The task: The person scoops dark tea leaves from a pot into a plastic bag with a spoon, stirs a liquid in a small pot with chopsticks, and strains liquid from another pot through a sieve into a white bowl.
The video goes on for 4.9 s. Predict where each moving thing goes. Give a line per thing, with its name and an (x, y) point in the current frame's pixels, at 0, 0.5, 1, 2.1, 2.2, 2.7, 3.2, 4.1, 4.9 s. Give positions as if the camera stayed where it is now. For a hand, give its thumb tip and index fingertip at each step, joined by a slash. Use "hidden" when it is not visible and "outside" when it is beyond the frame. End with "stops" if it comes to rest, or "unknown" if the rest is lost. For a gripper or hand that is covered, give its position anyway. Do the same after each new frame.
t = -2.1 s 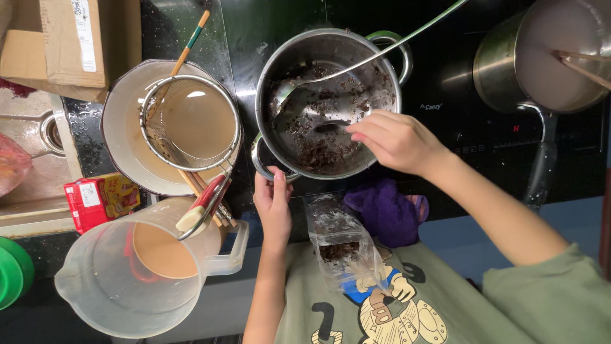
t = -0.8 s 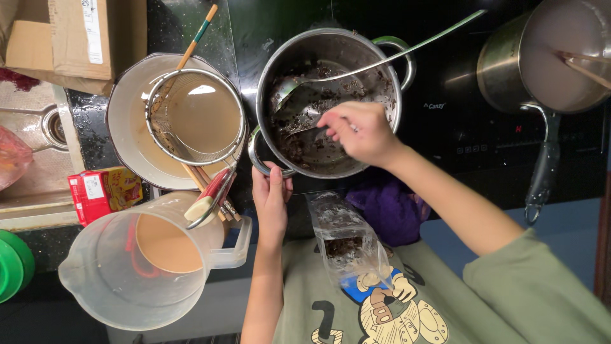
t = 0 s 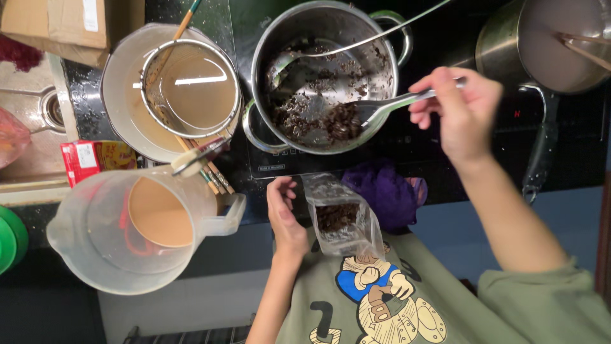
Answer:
short metal spoon: (393, 103) (419, 166) (382, 203) (302, 111) (302, 129) (308, 119) (346, 125) (302, 112) (397, 118)
left hand: (284, 205)/(289, 179) (365, 241)/(286, 195) (366, 243)/(285, 198) (265, 160)/(275, 160) (264, 162)/(273, 161) (260, 163)/(269, 163) (262, 163)/(270, 163) (266, 160)/(272, 163) (256, 165)/(274, 157)
right hand: (440, 72)/(421, 90) (478, 131)/(451, 151) (397, 236)/(401, 214) (316, 133)/(309, 112) (311, 144)/(301, 125) (325, 139)/(312, 118) (350, 129)/(355, 127) (317, 110)/(310, 113) (450, 92)/(426, 104)

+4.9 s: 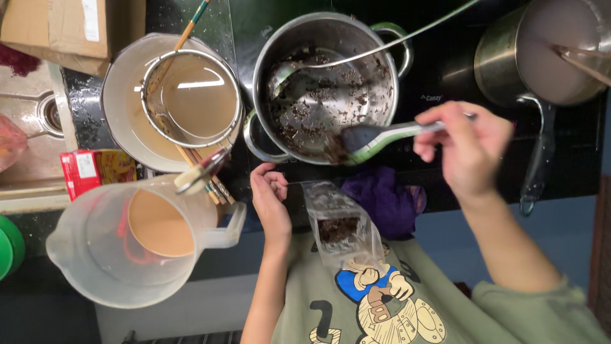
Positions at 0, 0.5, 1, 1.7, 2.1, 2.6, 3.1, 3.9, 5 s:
short metal spoon: (399, 132) (385, 202) (363, 205) (347, 203) (377, 212) (429, 186) (359, 148) (330, 173) (307, 177)
long steel ladle: (372, 52) (372, 52) (372, 52) (372, 52) (372, 52) (372, 52) (372, 52) (372, 52) (393, 147)
left hand: (255, 176)/(274, 167) (281, 200)/(279, 173) (380, 227)/(298, 174) (374, 236)/(296, 194) (346, 269)/(285, 196) (279, 168)/(275, 158) (265, 168)/(281, 185) (318, 181)/(331, 160) (306, 175)/(308, 167)
right hand: (452, 108)/(427, 119) (433, 229)/(434, 221) (377, 227)/(368, 206) (358, 232)/(350, 216) (392, 245)/(389, 224) (490, 197)/(466, 191) (373, 156)/(365, 150) (345, 193)/(331, 183) (402, 169)/(410, 155)

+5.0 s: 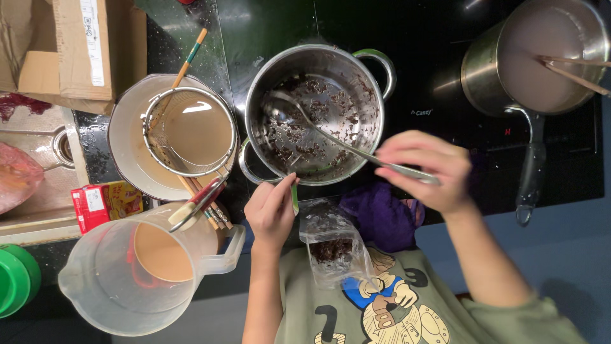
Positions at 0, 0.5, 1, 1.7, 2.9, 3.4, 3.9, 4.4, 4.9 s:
short metal spoon: (293, 183) (289, 185) (286, 186) (274, 191) (268, 189) (274, 183) stops
long steel ladle: (353, 150) (351, 158) (337, 145) (359, 150) (353, 126) (414, 155) (359, 139) (397, 185) (380, 178)
left hand: (292, 181)/(292, 174) (289, 182)/(287, 174) (289, 185)/(284, 176) (272, 185)/(269, 180) (265, 184)/(262, 180) (272, 179)/(268, 176) stops
right hand: (379, 171)/(383, 157) (380, 193)/(367, 179) (371, 182)/(347, 175) (411, 193)/(386, 183) (399, 129)/(382, 123) (458, 158)/(445, 161) (401, 151)/(385, 152) (441, 193)/(425, 194) (415, 204)/(406, 197)

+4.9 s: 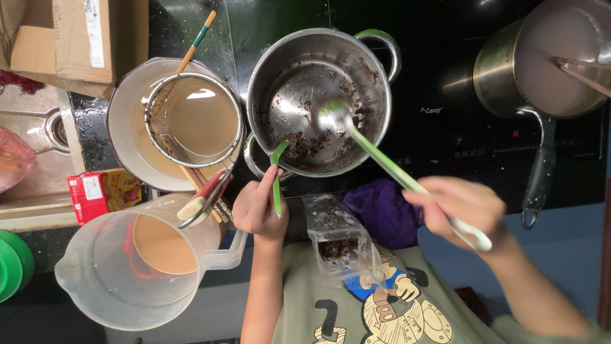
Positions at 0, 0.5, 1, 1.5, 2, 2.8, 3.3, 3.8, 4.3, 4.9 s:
long steel ladle: (393, 169) (365, 155) (400, 142) (417, 178) (376, 159) (346, 149) (377, 176) (384, 163) (396, 171) (385, 120)
right hand: (423, 198)/(413, 192) (398, 180)/(389, 176) (441, 161)/(429, 160) (472, 178)/(446, 181) (390, 194)/(388, 179) (340, 208)/(372, 191) (391, 194)/(382, 186) (394, 225)/(398, 195) (402, 198)/(414, 184) (396, 150)/(409, 142)

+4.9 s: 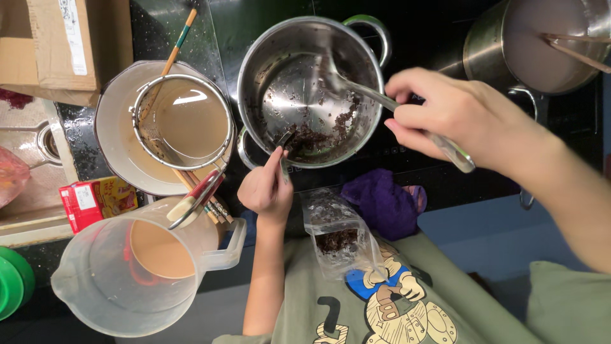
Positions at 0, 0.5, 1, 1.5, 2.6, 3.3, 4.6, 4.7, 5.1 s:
short metal spoon: (284, 155) (284, 155) (286, 157) (284, 158) (319, 160) (339, 124) (321, 125) (327, 121) (380, 110)
long steel ladle: (384, 100) (414, 146) (429, 157) (425, 91) (381, 104) stops
two-handled steel pot: (311, 92) (328, 107) (331, 112) (325, 106) stops
left hand: (280, 151)/(278, 147) (281, 150)/(278, 146) (284, 153)/(280, 149) (285, 153)/(278, 150) (308, 159)/(314, 148) (252, 162)/(263, 189) (264, 158)/(268, 187) (263, 158)/(271, 179) (260, 181)/(285, 194)
right hand: (397, 130)/(409, 121) (405, 145)/(441, 143) (438, 161)/(450, 161) (463, 76)/(465, 101) (337, 178)/(324, 140) (343, 123)/(348, 129) (329, 102)/(324, 116) (339, 96)/(333, 111) (400, 86)/(387, 100)

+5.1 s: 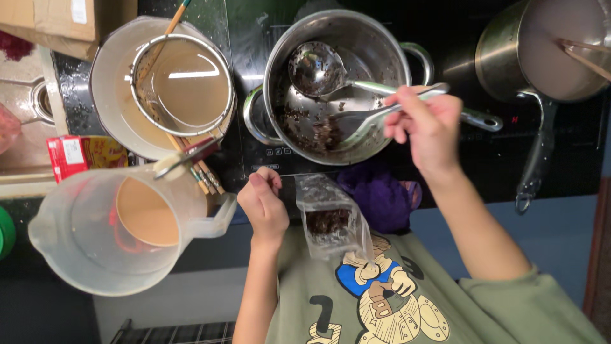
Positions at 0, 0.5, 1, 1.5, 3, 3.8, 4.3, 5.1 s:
short metal spoon: (382, 113) (402, 160) (376, 183) (376, 126) (349, 133) (281, 115) (314, 124) (401, 172)
left hand: (253, 172)/(277, 188) (249, 185)/(276, 196) (248, 189)/(274, 198) (250, 165)/(263, 167) (251, 156)/(260, 171) (253, 153)/(263, 175) (252, 152)/(260, 174) (244, 171)/(270, 180)
right hand: (405, 90)/(390, 103) (433, 141)/(415, 156) (386, 193)/(384, 188) (394, 115)/(381, 119) (351, 151)/(349, 137) (280, 125)/(288, 127) (327, 107)/(317, 121) (445, 155)/(414, 170)

